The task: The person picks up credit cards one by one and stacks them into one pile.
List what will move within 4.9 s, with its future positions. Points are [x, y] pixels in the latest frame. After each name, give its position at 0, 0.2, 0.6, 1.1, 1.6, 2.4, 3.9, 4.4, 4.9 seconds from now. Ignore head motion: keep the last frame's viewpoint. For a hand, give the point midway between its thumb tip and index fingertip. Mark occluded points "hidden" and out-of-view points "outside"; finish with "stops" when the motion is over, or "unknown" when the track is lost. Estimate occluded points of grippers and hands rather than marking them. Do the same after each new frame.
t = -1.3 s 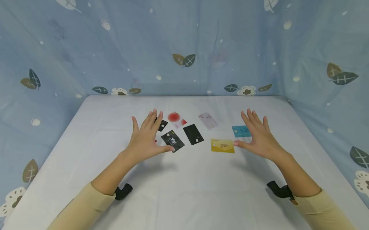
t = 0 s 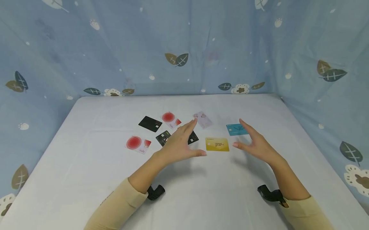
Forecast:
yellow credit card: [217, 144] [217, 144] [217, 144] [217, 144] [217, 144] [216, 149] [204, 157] [199, 158] [195, 160]
left hand: [201, 136] [204, 140] [207, 140] [207, 144] [208, 146] [206, 149] [195, 159] [189, 160] [185, 163]
right hand: [237, 132] [236, 136] [234, 140] [229, 143] [226, 146] [224, 150] [212, 159] [206, 160] [202, 162]

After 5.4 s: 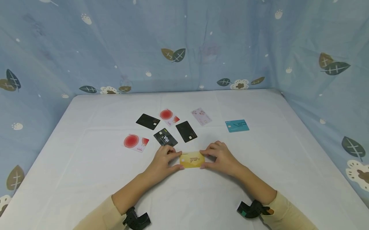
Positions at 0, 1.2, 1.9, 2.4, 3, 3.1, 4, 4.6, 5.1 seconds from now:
left hand: [181, 162] [170, 146] [161, 139] [161, 134] [162, 137] [163, 137] [163, 138] [160, 142] [156, 143]
right hand: [199, 162] [196, 150] [185, 146] [176, 145] [171, 145] stops

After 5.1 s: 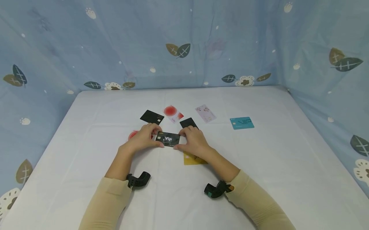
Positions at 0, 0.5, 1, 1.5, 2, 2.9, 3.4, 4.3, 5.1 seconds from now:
dark card with white Vip lettering: [168, 139] [168, 139] [168, 139] [168, 138] [168, 134] [169, 138] [175, 139] [187, 148] [195, 154]
left hand: [160, 140] [160, 140] [160, 140] [160, 139] [162, 135] [162, 140] [167, 142] [177, 151] [185, 158]
right hand: [176, 142] [176, 142] [176, 142] [175, 141] [174, 137] [176, 141] [182, 142] [194, 151] [203, 157]

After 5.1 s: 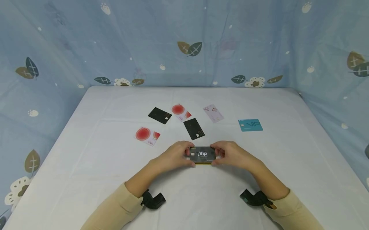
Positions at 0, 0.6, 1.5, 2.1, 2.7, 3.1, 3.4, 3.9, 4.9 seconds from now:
left hand: [193, 158] [194, 159] [193, 159] [191, 143] [188, 133] [189, 133] [190, 132] [191, 131] [193, 130]
right hand: [210, 157] [212, 159] [212, 159] [215, 150] [211, 137] [206, 129] [203, 124] [198, 123] [200, 126]

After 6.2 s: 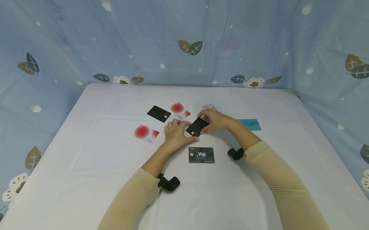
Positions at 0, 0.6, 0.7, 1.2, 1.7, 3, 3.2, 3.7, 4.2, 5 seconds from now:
plain black credit card: [197, 127] [197, 128] [197, 129] [199, 128] [201, 128] [203, 128] [204, 129] [203, 133] [203, 143] [204, 150]
left hand: [193, 131] [190, 132] [190, 132] [190, 131] [191, 129] [195, 130] [195, 131] [194, 135] [194, 144] [194, 153]
right hand: [199, 125] [203, 127] [204, 127] [206, 127] [207, 127] [208, 128] [210, 130] [210, 136] [210, 146] [211, 153]

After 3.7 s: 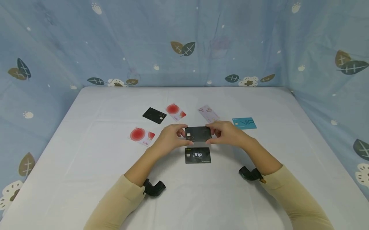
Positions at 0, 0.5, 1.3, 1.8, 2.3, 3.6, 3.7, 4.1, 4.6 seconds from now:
plain black credit card: [198, 134] [198, 143] [199, 150] [198, 153] stops
left hand: [189, 136] [189, 145] [190, 153] [189, 156] [188, 158] [187, 158] [187, 158] [188, 155] [192, 142]
right hand: [205, 136] [205, 146] [207, 153] [205, 157] [204, 158] [204, 157] [204, 157] [206, 155] [212, 147]

